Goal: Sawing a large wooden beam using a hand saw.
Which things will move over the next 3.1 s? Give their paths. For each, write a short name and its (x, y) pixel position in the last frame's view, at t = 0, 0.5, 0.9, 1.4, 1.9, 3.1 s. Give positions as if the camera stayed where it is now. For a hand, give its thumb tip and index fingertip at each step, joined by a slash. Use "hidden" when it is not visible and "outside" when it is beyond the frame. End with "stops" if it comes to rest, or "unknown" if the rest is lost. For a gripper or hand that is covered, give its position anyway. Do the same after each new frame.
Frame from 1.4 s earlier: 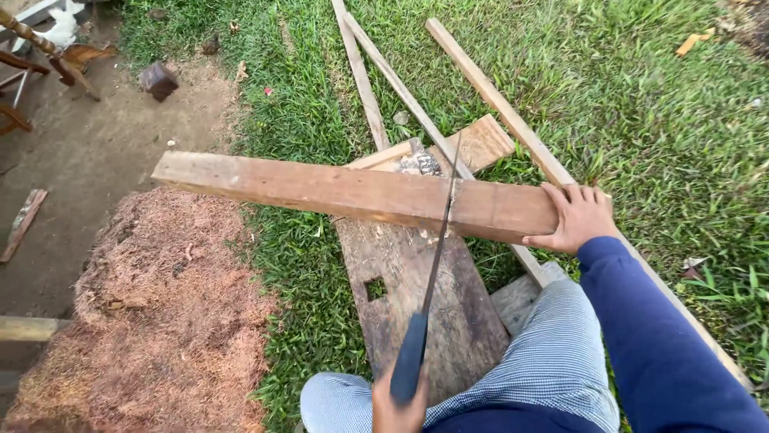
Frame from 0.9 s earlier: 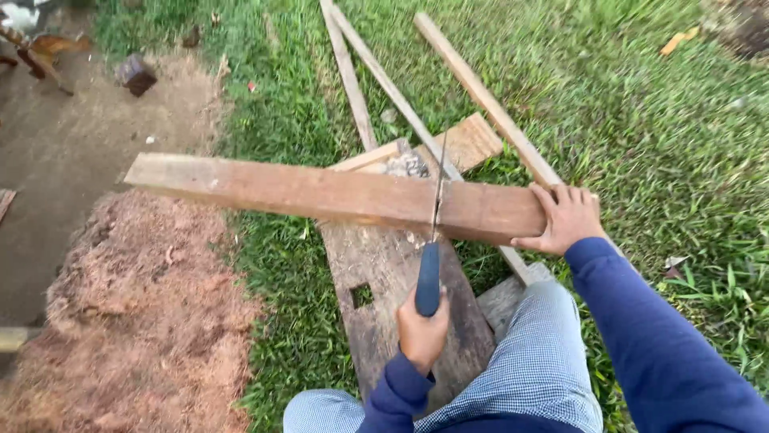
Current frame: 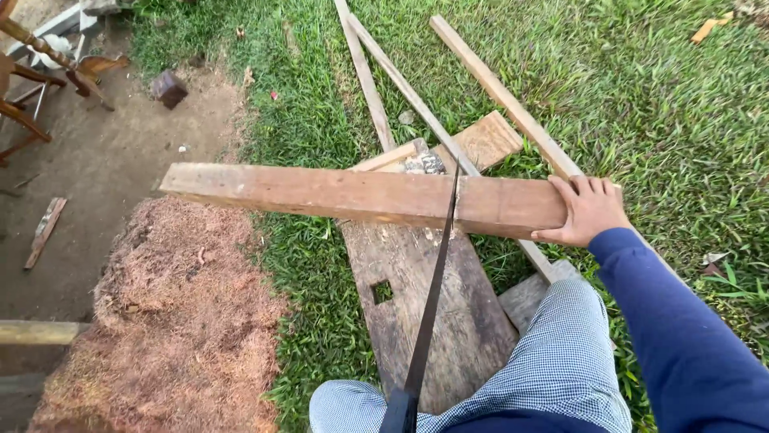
hand saw with dark blue handle: (429, 313) (453, 211) (455, 197) (435, 309) (450, 192) (451, 205)
left hand: (422, 385)/(413, 371) (447, 272)/(443, 276) (453, 280)/(451, 282) (433, 353)/(428, 345) (451, 261)/(444, 261) (451, 290)/(443, 291)

